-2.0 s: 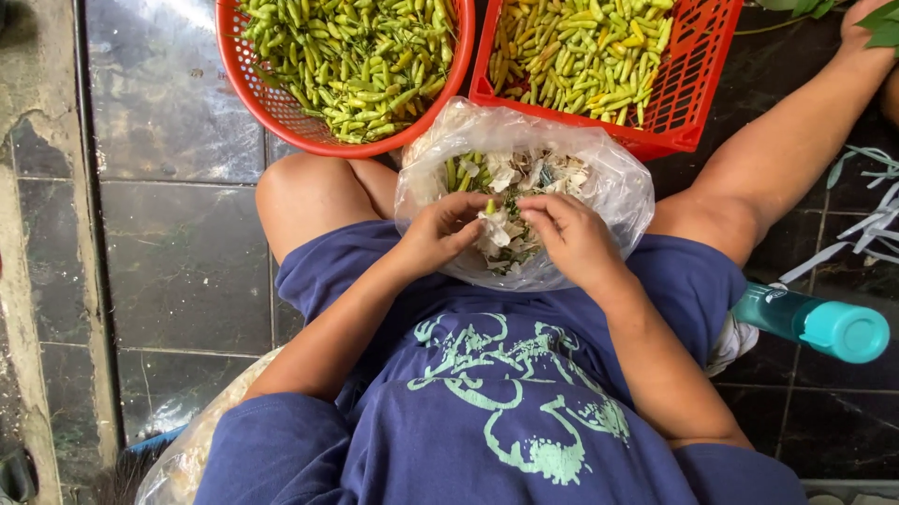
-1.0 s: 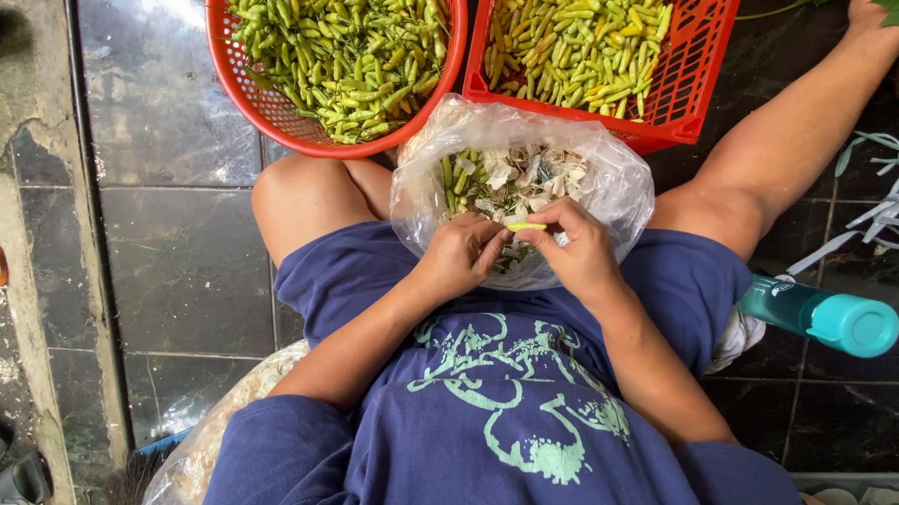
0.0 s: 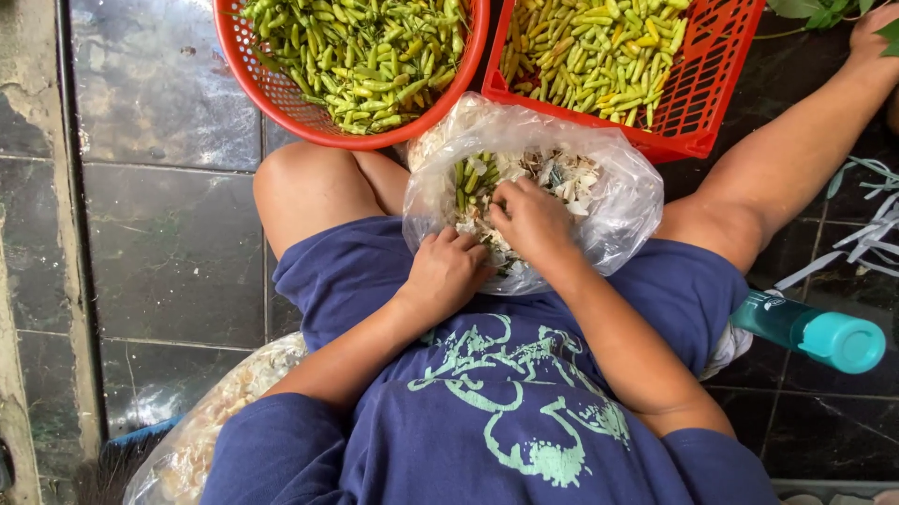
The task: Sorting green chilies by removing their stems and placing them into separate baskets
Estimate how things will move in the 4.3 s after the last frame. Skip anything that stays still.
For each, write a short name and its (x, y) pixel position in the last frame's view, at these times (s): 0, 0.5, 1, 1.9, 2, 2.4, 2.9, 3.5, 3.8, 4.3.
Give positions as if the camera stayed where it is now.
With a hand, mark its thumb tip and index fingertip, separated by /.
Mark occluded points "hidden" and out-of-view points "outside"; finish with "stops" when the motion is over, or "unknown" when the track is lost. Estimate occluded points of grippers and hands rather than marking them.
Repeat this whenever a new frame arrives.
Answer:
handful of green chilies: hidden (545, 216) (537, 248) (538, 209) (506, 204) (533, 200) (538, 211) (536, 219) (546, 213) hidden
green chili: hidden (515, 218) (507, 247) hidden hidden hidden hidden hidden hidden hidden
green chili: hidden hidden hidden hidden hidden (499, 201) (505, 213) (514, 215) (513, 216) (514, 223)
left hand: (488, 270)/(480, 260) (523, 233)/(525, 199) (507, 230)/(504, 226) (493, 275)/(479, 269) (488, 261)/(480, 256) (464, 194)/(463, 194) (498, 220)/(500, 210) (503, 233)/(498, 238) (503, 231)/(499, 236) (505, 238)/(505, 245)
right hand: (493, 211)/(502, 204) (526, 224)/(528, 214) (498, 263)/(515, 235) (513, 205)/(506, 199) (493, 204)/(485, 192) (512, 206)/(512, 193) (513, 208)/(512, 203) (524, 204)/(518, 207) stops

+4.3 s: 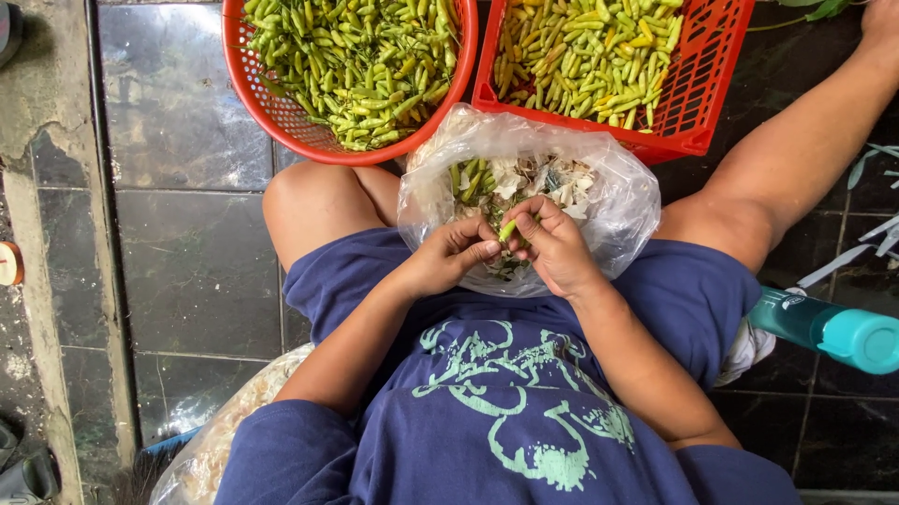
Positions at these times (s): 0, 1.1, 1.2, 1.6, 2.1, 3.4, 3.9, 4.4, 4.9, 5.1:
handful of green chilies: hidden (527, 233) (528, 223) (538, 217) (549, 221) (551, 228) (549, 224) (532, 226) (531, 251) (552, 231)
green chili: hidden (489, 201) (507, 216) (505, 228) hidden hidden hidden hidden hidden hidden
left hand: (496, 245)/(498, 252) (481, 222)/(482, 217) (494, 238)/(492, 234) (493, 238)/(485, 262) (482, 229)/(480, 219) (503, 245)/(497, 233) (461, 183)/(449, 181) (493, 233)/(491, 230) (505, 249)/(503, 256) (495, 272)/(498, 237)
right hand: (520, 212)/(514, 215) (518, 205)/(508, 200) (507, 216)/(498, 207) (515, 215)/(513, 210) (563, 191)/(553, 202) (546, 197)/(535, 197) (555, 195)/(541, 192) (513, 217)/(510, 210) (524, 219)/(512, 226) (553, 196)/(545, 201)

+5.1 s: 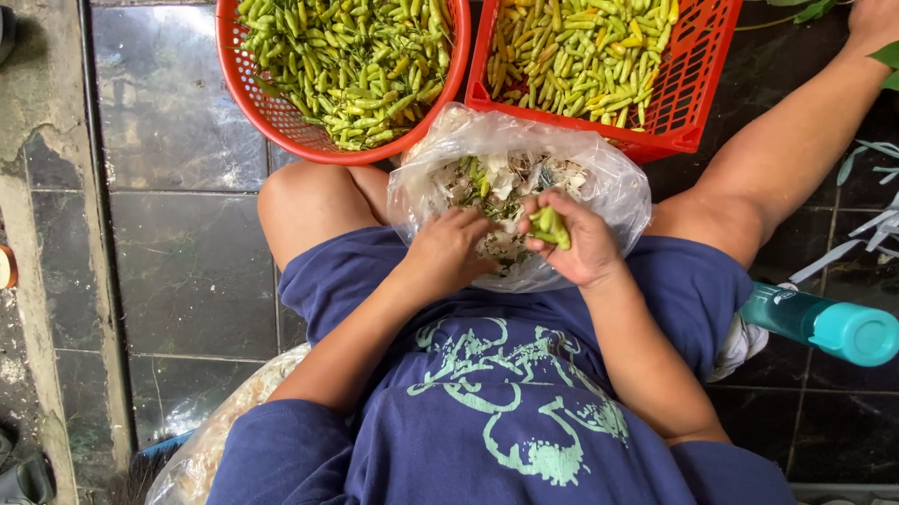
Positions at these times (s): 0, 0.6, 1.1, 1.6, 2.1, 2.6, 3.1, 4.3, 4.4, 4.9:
handful of green chilies: (549, 227) (537, 221) (531, 228) (539, 239) (545, 230) (529, 231) (528, 235) (532, 221) (532, 222) (537, 227)
left hand: (493, 269)/(495, 233) (486, 211)/(479, 204) (498, 229)/(500, 228) (503, 248)/(504, 248) (470, 185)/(460, 180) (485, 228)/(482, 230) (488, 228)/(482, 238) (488, 226)/(487, 219) (491, 232)/(490, 225) (482, 243)/(475, 245)
right hand: (550, 192)/(541, 197) (520, 207)/(518, 198) (521, 214)/(511, 207) (530, 211)/(518, 211) (541, 194)/(534, 202) (520, 205)/(508, 201) (496, 230)/(498, 221) (512, 213)/(507, 203) (514, 213)/(511, 207) (510, 221)/(518, 214)

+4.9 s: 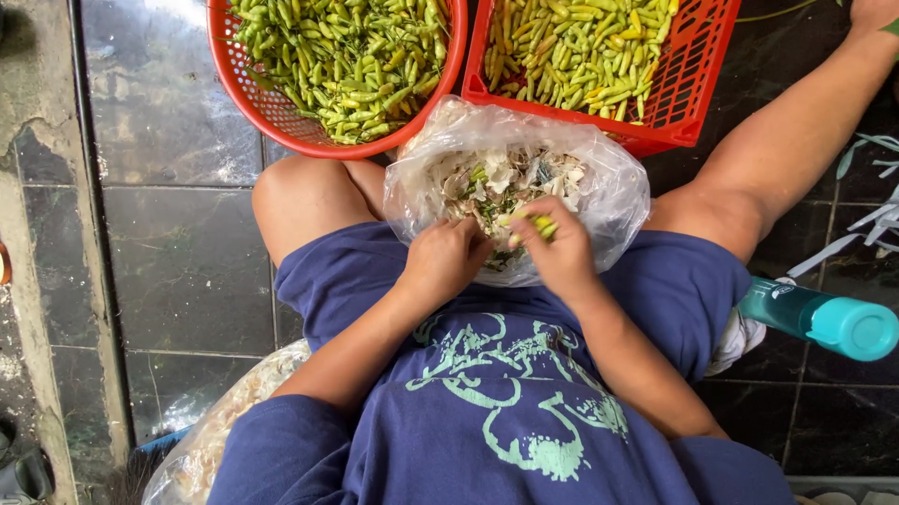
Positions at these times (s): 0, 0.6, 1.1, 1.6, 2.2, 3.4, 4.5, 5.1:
handful of green chilies: (538, 227) (545, 229) (529, 238) (545, 233) (546, 236) (536, 238) (573, 236) (564, 238)
left hand: (483, 243)/(475, 245) (475, 203)/(469, 199) (494, 238)/(491, 235) (479, 191)/(479, 191) (481, 182)/(472, 177) (489, 224)/(486, 225) (489, 207)/(485, 206) (471, 188)/(472, 161)
right hand: (511, 222)/(519, 214) (534, 206)/(537, 205) (509, 222)/(509, 220) (537, 207)/(538, 211) (534, 211)/(532, 207) (509, 228)/(513, 213) (567, 206)/(561, 198) (553, 211)/(547, 202)

